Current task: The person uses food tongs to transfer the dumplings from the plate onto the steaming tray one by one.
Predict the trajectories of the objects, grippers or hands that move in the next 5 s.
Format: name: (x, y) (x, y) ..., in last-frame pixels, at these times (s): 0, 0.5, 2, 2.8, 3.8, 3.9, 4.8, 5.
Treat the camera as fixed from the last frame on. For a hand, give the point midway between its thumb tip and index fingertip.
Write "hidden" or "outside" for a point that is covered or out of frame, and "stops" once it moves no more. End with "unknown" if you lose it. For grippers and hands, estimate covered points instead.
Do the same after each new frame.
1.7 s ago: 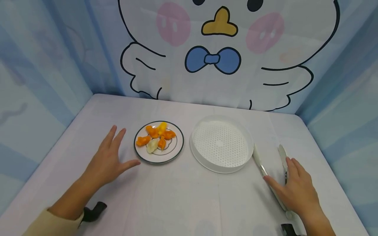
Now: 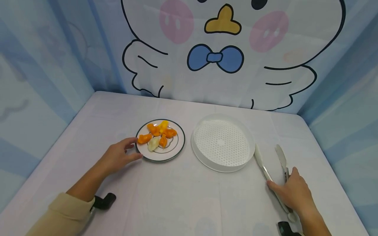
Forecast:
metal food tongs: (276, 174) (282, 174) (256, 156) (235, 151) (222, 145) (221, 145) (200, 143) (197, 143)
right hand: (280, 174) (283, 174) (260, 161) (241, 156) (226, 147) (224, 147) (206, 144) (203, 144)

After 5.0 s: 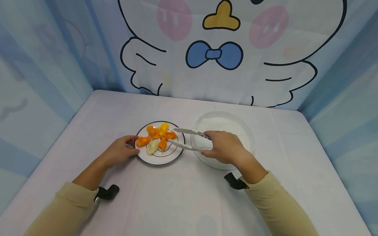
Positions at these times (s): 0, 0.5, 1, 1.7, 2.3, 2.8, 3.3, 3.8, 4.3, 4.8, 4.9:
metal food tongs: (197, 141) (193, 141) (192, 140) (191, 141) (202, 138) (234, 133) (238, 136) (224, 138) (197, 147) (187, 153) (186, 153)
orange dumpling: (170, 136) (170, 136) (168, 137) (170, 137) (173, 129) (204, 120) (212, 127) (215, 127) stops
right hand: (203, 142) (199, 143) (198, 142) (197, 144) (208, 140) (238, 137) (244, 140) (230, 141) (204, 151) (195, 156) (194, 156)

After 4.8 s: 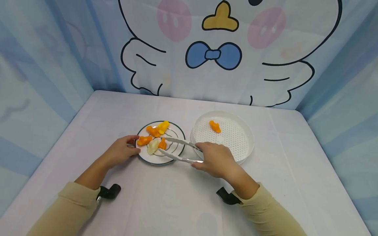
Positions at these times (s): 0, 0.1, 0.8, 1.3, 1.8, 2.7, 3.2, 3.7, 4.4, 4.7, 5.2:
metal food tongs: (187, 152) (187, 152) (186, 151) (189, 150) (189, 150) (214, 137) (231, 137) (231, 140) (197, 148) (185, 157) (175, 159)
orange dumpling: (162, 144) (162, 144) (163, 143) (162, 139) (162, 140) (184, 121) (205, 122) (205, 128) stops
right hand: (195, 154) (194, 155) (192, 155) (196, 153) (195, 154) (219, 141) (236, 142) (236, 143) (204, 153) (191, 160) (180, 161)

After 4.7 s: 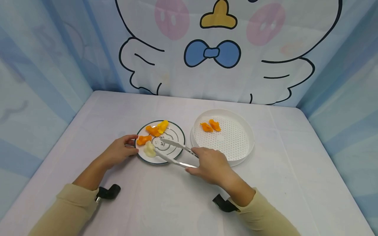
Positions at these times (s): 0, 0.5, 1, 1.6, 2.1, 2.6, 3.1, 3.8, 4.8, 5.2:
metal food tongs: (184, 156) (174, 158) (175, 155) (198, 141) (226, 135) (242, 133) (244, 133) (210, 140) (175, 147) (169, 146)
pale white dumpling: (149, 149) (149, 149) (153, 144) (173, 123) (202, 119) (222, 117) (227, 120) (231, 119) stops
right hand: (191, 159) (180, 160) (181, 159) (203, 144) (231, 139) (245, 137) (247, 137) (214, 144) (182, 149) (175, 148)

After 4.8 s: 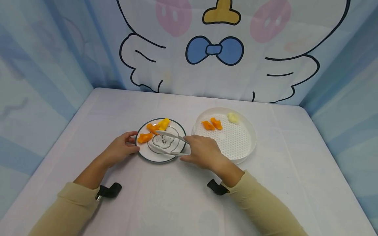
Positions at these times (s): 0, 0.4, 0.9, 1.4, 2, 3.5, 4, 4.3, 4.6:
metal food tongs: (177, 146) (170, 144) (173, 145) (187, 139) (228, 132) (239, 132) (202, 138) (188, 140) (179, 140)
orange dumpling: (145, 138) (145, 138) (149, 135) (161, 125) (204, 113) (224, 121) stops
right hand: (183, 148) (176, 147) (179, 146) (193, 143) (232, 136) (241, 136) (208, 142) (193, 143) (185, 141)

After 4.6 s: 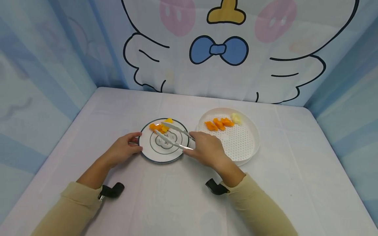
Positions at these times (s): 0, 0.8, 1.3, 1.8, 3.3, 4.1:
metal food tongs: (182, 140) (177, 139) (188, 136) (221, 136) (218, 144) (188, 139)
orange dumpling: (157, 128) (157, 129) (163, 120) (196, 119) (209, 133) (209, 133)
right hand: (188, 142) (182, 142) (194, 140) (225, 141) (221, 146) (194, 141)

